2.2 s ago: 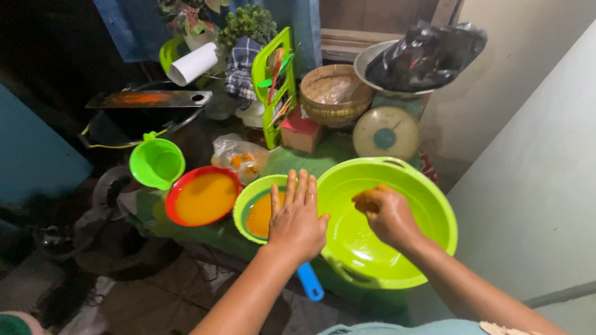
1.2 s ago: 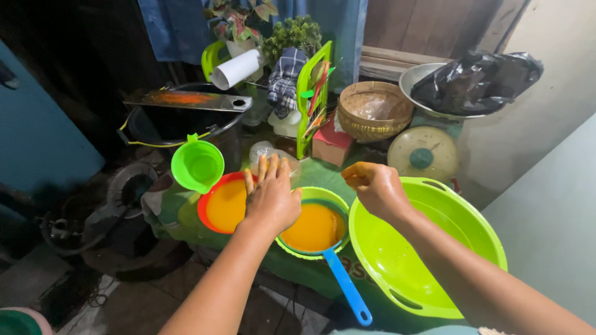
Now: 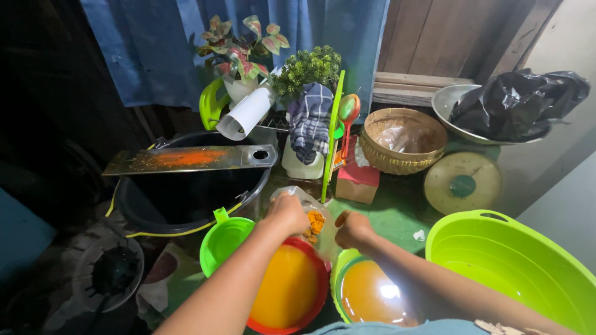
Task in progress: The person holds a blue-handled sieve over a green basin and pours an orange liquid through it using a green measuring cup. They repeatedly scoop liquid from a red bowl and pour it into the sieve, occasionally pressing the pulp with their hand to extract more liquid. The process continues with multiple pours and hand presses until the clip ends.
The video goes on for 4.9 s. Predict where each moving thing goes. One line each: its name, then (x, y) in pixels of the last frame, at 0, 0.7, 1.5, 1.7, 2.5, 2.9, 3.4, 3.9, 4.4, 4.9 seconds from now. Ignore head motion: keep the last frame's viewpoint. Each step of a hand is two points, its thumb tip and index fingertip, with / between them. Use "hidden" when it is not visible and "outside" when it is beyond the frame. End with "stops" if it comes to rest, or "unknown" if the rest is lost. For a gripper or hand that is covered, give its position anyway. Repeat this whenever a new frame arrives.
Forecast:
blue-handled sieve: (372, 293) (372, 293) (388, 300) (382, 302) (380, 291) (382, 276) (375, 262) (378, 259) (390, 263) (393, 267)
small lime green bowl: (365, 287) (365, 287) (365, 287) (365, 287) (365, 287) (365, 287) (365, 287) (365, 287) (389, 313) (386, 311)
large lime green basin: (512, 274) (512, 274) (512, 274) (512, 274) (512, 274) (512, 274) (517, 303) (536, 312) (552, 322) (552, 322)
left hand: (300, 219)/(290, 206) (309, 216)/(292, 184) outside/(384, 326) outside outside outside (386, 325)/(388, 322) (384, 320)/(387, 320) stops
right hand: (340, 240)/(339, 226) (365, 224)/(358, 220) outside outside outside outside outside outside (401, 313)/(391, 324) (401, 327)/(395, 321)

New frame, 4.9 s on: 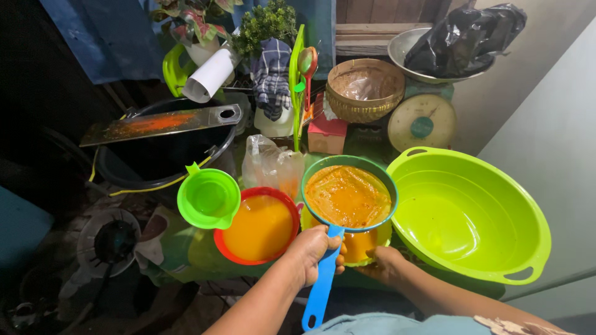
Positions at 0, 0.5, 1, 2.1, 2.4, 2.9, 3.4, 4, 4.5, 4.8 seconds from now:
blue-handled sieve: (349, 195) (350, 211) (381, 204) (441, 155) (429, 153) (396, 152) (381, 150) (404, 149) (415, 154) (408, 153)
small lime green bowl: (352, 238) (356, 260) (359, 268) (444, 214) (424, 214) (356, 197) (338, 191) (436, 192) (460, 190) (451, 190)
large lime green basin: (466, 215) (466, 215) (466, 215) (466, 215) (466, 215) (377, 202) (358, 198) stops
left hand: (340, 237)/(341, 236) (338, 254)/(338, 253) (350, 253)/(351, 253) (416, 190)/(414, 191) (403, 186)/(404, 190) (377, 184)/(373, 187) (364, 186)/(362, 188) (385, 191)/(382, 193) (398, 194)/(393, 196) (392, 194)/(388, 195)
right hand: (368, 250)/(364, 248) (376, 276)/(375, 265) (387, 273)/(378, 260) (474, 246)/(469, 246) (449, 245)/(443, 247) (381, 229)/(374, 220) (367, 220)/(360, 214) (458, 205)/(449, 204) (478, 210)/(468, 213) (468, 208)/(458, 211)

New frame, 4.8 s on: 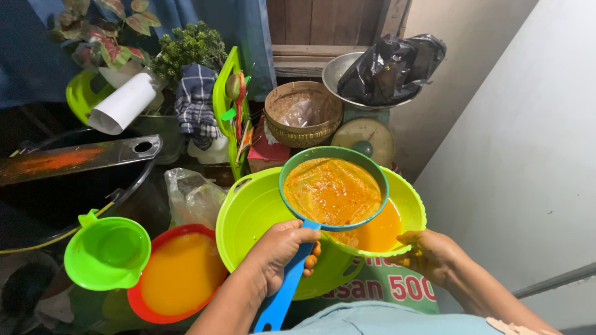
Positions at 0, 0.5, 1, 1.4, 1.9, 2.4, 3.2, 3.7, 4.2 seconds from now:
blue-handled sieve: (333, 190) (327, 189) (303, 183) (297, 200) (298, 209) (297, 224) (260, 195) (256, 192) (267, 221)
small lime green bowl: (382, 221) (380, 218) (414, 218) (424, 239) (415, 259) (403, 257) stops
green measuring cup: (107, 253) (107, 253) (107, 253) (107, 253) (107, 253) (107, 253) (107, 253) (101, 250) (148, 178)
left hand: (318, 235)/(315, 236) (311, 233)/(307, 235) (289, 225)/(286, 229) (285, 243)/(282, 245) (288, 253)/(284, 257) (285, 267)/(283, 270) (244, 244)/(246, 249) (241, 236)/(242, 248) (249, 248)/(249, 253)
right hand: (402, 236)/(395, 238) (406, 238)/(400, 239) (443, 254)/(439, 251) (443, 275)/(440, 274) (428, 297)/(428, 286) (434, 288)/(443, 302) (140, 205)/(139, 192) (129, 213)/(117, 202) (201, 181)/(199, 135)

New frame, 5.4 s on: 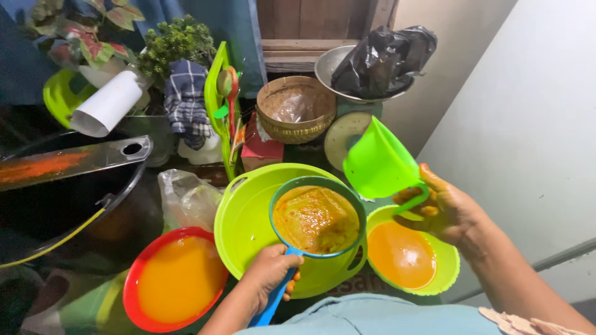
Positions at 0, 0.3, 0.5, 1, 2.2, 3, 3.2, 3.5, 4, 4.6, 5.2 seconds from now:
blue-handled sieve: (318, 218) (318, 215) (314, 213) (309, 215) stops
green measuring cup: (382, 163) (409, 207) (405, 232) (402, 240) (391, 175) (346, 175) (343, 178) (343, 182) (351, 186) (354, 188) (350, 190)
right hand: (424, 168)/(407, 192) (419, 217)/(428, 228) (407, 245)/(422, 246) (402, 259)/(415, 258) (435, 170)/(429, 175) (382, 156)/(382, 164) (374, 161)/(377, 169) (371, 166)/(378, 166) (375, 170)/(382, 166) (376, 172)/(385, 164) (369, 175)/(380, 165)

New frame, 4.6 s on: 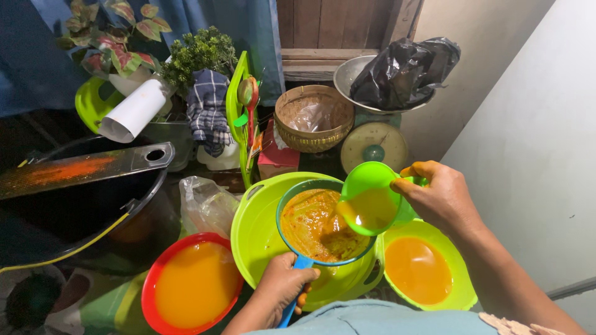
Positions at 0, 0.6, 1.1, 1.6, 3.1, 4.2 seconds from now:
green measuring cup: (374, 198) (369, 200) (360, 202) (353, 204) (340, 191) (421, 241)
right hand: (396, 182)/(405, 175) (389, 186)/(400, 175) (374, 193)/(387, 180) (361, 199)/(374, 184) (350, 228)/(361, 216) (431, 235)/(450, 235)

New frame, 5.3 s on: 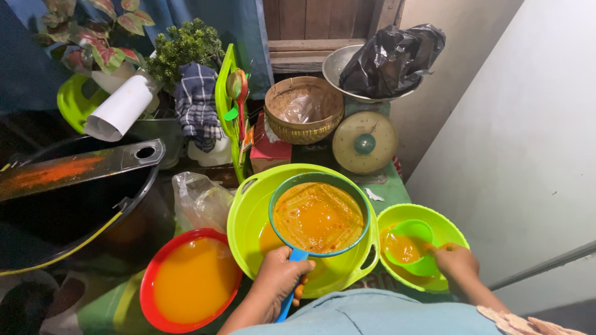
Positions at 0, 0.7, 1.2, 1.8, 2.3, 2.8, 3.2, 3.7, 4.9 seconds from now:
green measuring cup: (411, 246) (419, 188) (381, 171) (373, 179) (371, 180) (369, 181) (368, 181) stops
right hand: (428, 248)/(438, 255) (459, 187)/(456, 190) (420, 166)/(416, 173) (397, 174)/(407, 172) (395, 175)/(407, 168) (392, 175)/(405, 169) (390, 177)/(403, 168) (389, 179)/(404, 168) (382, 182)/(396, 169)

